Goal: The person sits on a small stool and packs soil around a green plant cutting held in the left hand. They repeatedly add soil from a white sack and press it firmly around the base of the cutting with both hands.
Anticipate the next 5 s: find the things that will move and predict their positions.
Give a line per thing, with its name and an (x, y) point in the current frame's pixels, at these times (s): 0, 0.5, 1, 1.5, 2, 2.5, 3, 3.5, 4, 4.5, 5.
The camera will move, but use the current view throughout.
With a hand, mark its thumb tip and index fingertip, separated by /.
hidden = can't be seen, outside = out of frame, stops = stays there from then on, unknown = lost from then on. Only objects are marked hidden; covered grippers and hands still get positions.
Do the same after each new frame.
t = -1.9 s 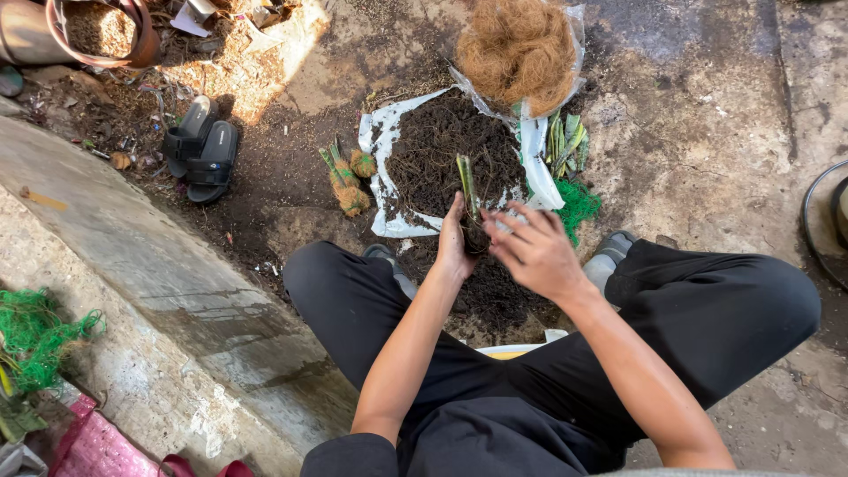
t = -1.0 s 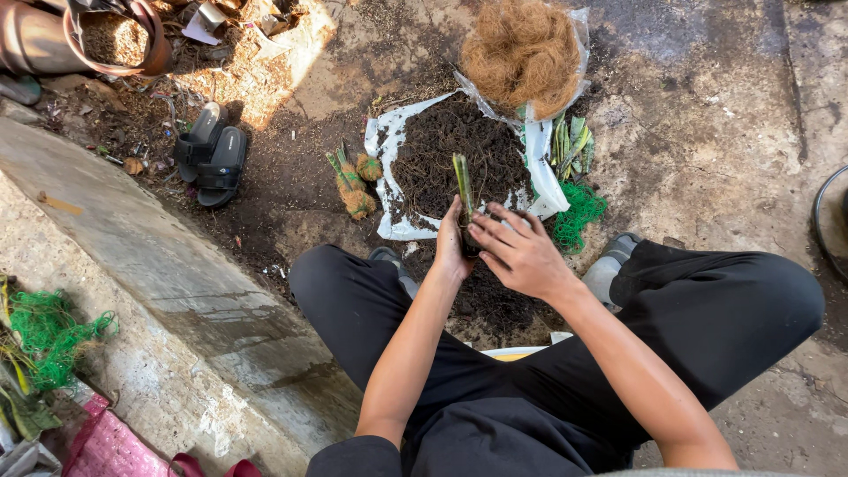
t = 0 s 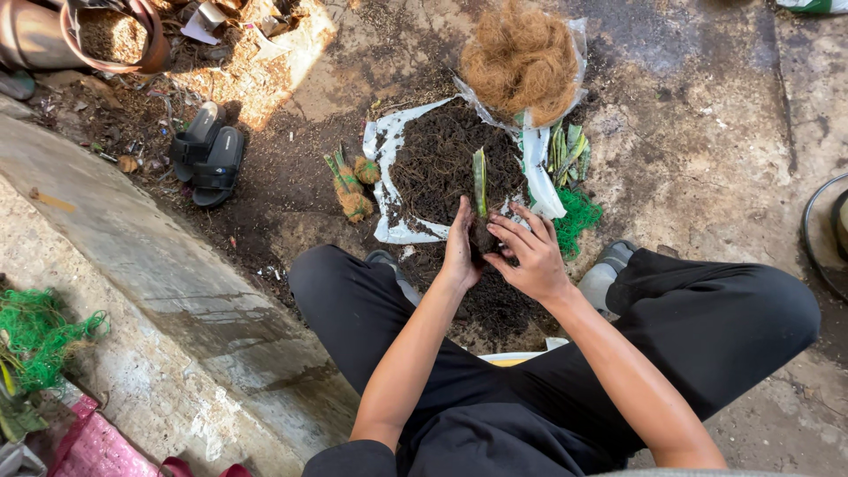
green plant cutting with soil ball: (481, 204) (467, 200) (469, 203) (474, 202) (460, 206) (469, 201) (473, 204) (473, 206) (468, 208) (483, 208) (484, 206)
left hand: (459, 199)/(490, 214) (451, 201)/(477, 213) (449, 203)/(477, 216) (461, 199)/(486, 217) (450, 207)/(475, 217) (456, 203)/(486, 214) (456, 201)/(485, 223) (458, 204)/(482, 223) (453, 205)/(481, 228) (471, 215)/(468, 198) (463, 199)/(498, 205)
right hand: (488, 254)/(491, 228) (481, 260)/(470, 236) (477, 257)/(471, 239) (481, 262)/(474, 240) (479, 260)/(470, 234) (486, 245)/(491, 219) (485, 265)/(480, 230) (485, 263)/(475, 244) (486, 265)/(480, 234) (492, 264)/(479, 235) (487, 263)/(487, 234)

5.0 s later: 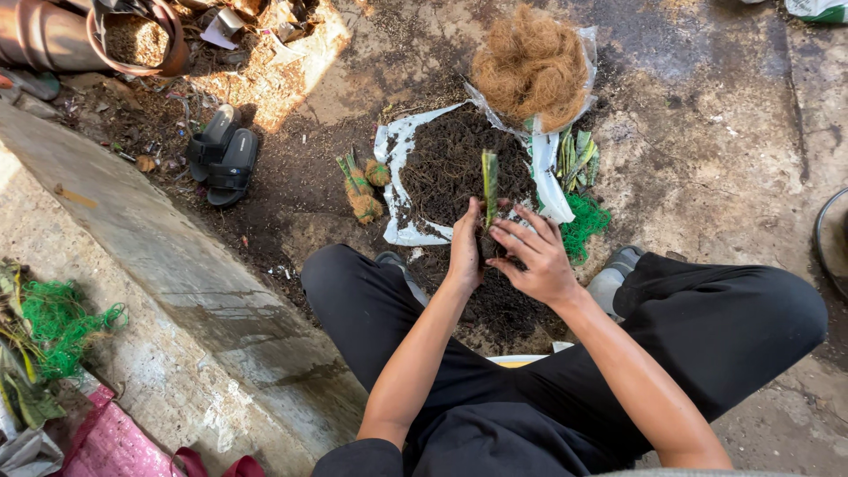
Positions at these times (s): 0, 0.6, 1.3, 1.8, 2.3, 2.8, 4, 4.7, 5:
green plant cutting with soil ball: (490, 205) (486, 208) (482, 208) (463, 206) (470, 197) (469, 197) (503, 213) (501, 217) (492, 211)
left hand: (470, 199)/(504, 205) (467, 204)/(494, 227) (457, 202)/(486, 226) (442, 200)/(457, 193) (457, 194)/(472, 200) (458, 192)/(473, 202) (481, 216)/(505, 223) (478, 218)/(505, 233) (476, 213)/(499, 229)
right hand: (492, 262)/(494, 233) (497, 260)/(484, 233) (492, 260)/(477, 245) (539, 241)/(542, 224) (496, 266)/(498, 246) (494, 280)/(498, 291) (520, 254)/(499, 220) (504, 262)/(489, 243) (495, 257)/(489, 242)

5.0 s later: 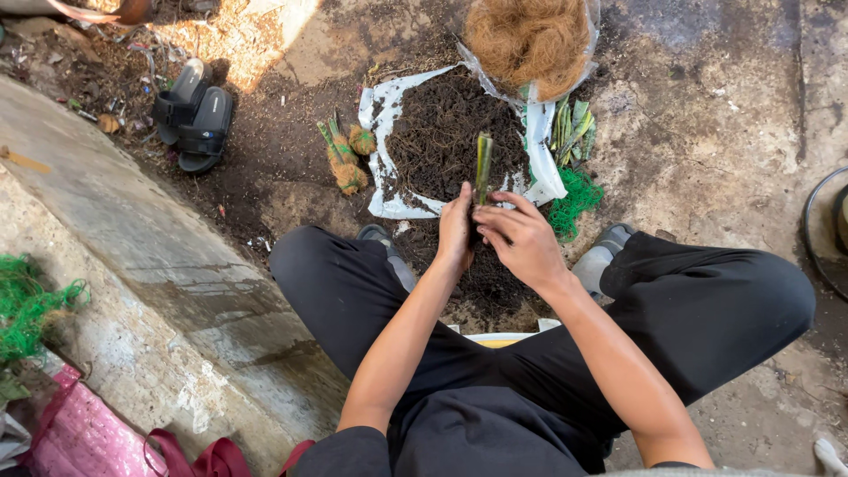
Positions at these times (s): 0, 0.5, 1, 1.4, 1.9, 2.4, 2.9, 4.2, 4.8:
green plant cutting with soil ball: (481, 183) (488, 179) (483, 181) (486, 182) (492, 179) (501, 177) (483, 186) (474, 179) (451, 189)
left hand: (465, 184)/(487, 202) (453, 180)/(490, 203) (464, 177)/(477, 176) (458, 180)/(493, 193) (458, 180)/(498, 191) (464, 187)/(498, 202) (463, 186)/(491, 201) (446, 183)/(480, 196) (437, 184)/(465, 188)
right hand: (483, 231)/(477, 215) (482, 228)/(479, 207) (484, 229)/(484, 210) (490, 228)/(493, 216) (498, 224)/(498, 205) (488, 228)/(489, 213) (504, 211)/(507, 200) (480, 240)/(463, 213) (486, 224)/(493, 185)

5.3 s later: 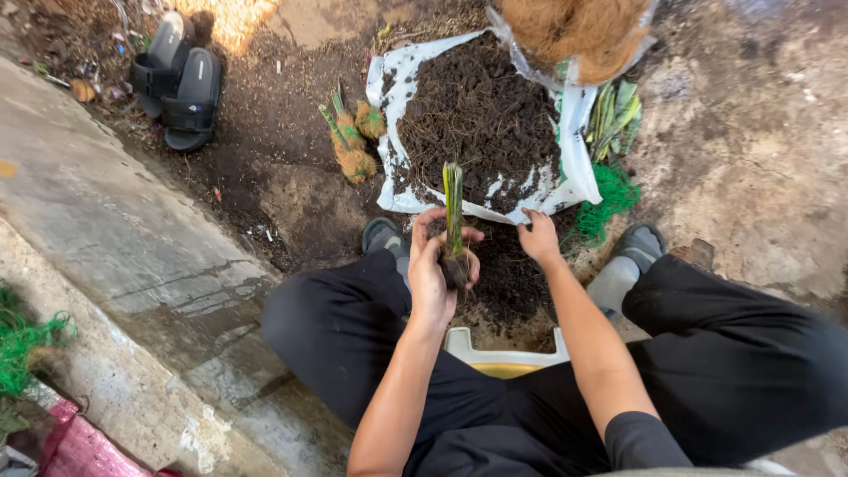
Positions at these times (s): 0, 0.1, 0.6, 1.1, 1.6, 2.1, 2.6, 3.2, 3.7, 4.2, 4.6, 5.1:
green plant cutting with soil ball: (454, 228) (449, 233) (414, 231) (449, 218) (491, 245) (517, 237) (530, 250) (525, 251) (509, 248) (531, 256) (535, 253) (519, 247)
left hand: (443, 236)/(446, 215) (439, 231)/(441, 219) (403, 227)/(420, 231) (434, 221)/(464, 227) (475, 247)/(504, 243) (490, 243)/(516, 246) (500, 238)/(526, 255) (501, 243)/(525, 260) (490, 238)/(511, 255) (508, 250)/(525, 246) (512, 257)/(537, 274) (497, 244)/(524, 254)
right hand: (518, 222)/(523, 205) (504, 217)/(507, 200) (465, 189)/(468, 176) (525, 190)/(523, 185) (566, 241)/(562, 212) (523, 298)/(504, 274) (524, 306)/(519, 299) (531, 306)/(531, 292) (509, 314)/(509, 291) (524, 312)/(538, 283) (523, 289)/(554, 247) (505, 315)/(519, 273)

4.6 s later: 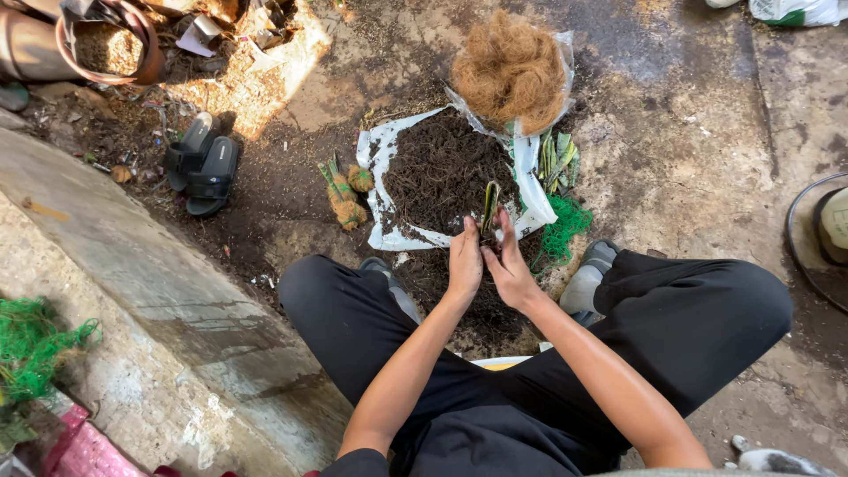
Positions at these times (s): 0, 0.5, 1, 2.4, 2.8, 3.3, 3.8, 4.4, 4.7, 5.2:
green plant cutting with soil ball: (488, 217) (471, 208) (462, 211) (469, 214) (485, 215) (463, 215) (463, 211) (463, 208) (465, 209) (480, 204)
left hand: (468, 218)/(495, 239) (455, 211)/(478, 218) (447, 209)/(470, 228) (454, 210)/(475, 234) (453, 213)/(481, 233) (444, 203)/(470, 236) (444, 208)/(471, 235) (433, 207)/(466, 231) (437, 206)/(477, 225) (459, 215)/(492, 232)
right hand: (484, 251)/(502, 211) (469, 265)/(473, 225) (467, 267)/(463, 238) (472, 265)/(469, 236) (476, 264)/(468, 235) (483, 259)/(479, 226) (473, 264)/(467, 240) (468, 270)/(461, 243) (480, 265)/(477, 233) (490, 260)/(477, 232)

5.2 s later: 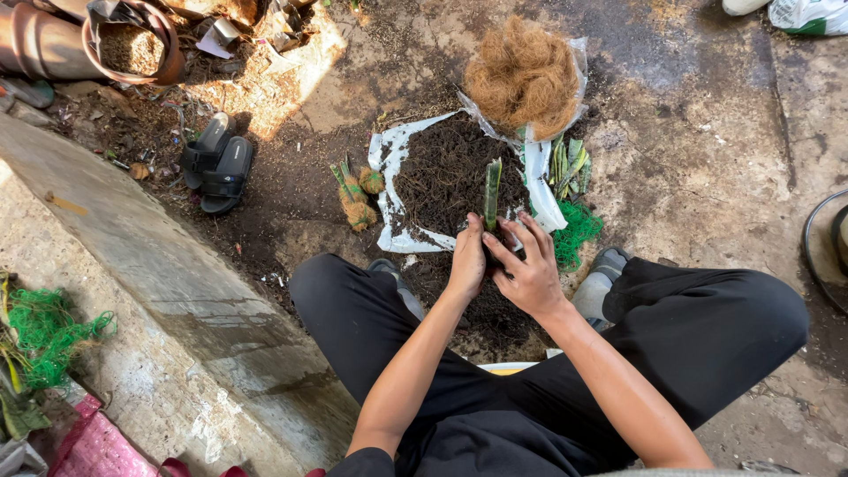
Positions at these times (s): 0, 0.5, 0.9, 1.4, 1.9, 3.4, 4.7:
green plant cutting with soil ball: (492, 208) (486, 209) (487, 200) (481, 217) (476, 217) (477, 214) (486, 215)
left hand: (470, 218)/(503, 237) (469, 215)/(496, 242) (472, 211)/(509, 217) (469, 212)/(489, 231) (459, 211)/(482, 236) (463, 219)/(483, 237) (486, 222)/(496, 230)
right hand: (500, 265)/(487, 236) (499, 268)/(487, 235) (502, 259)/(496, 227) (490, 271)/(497, 231) (483, 267)/(482, 249) (485, 272)/(475, 255) (501, 260)/(505, 236)

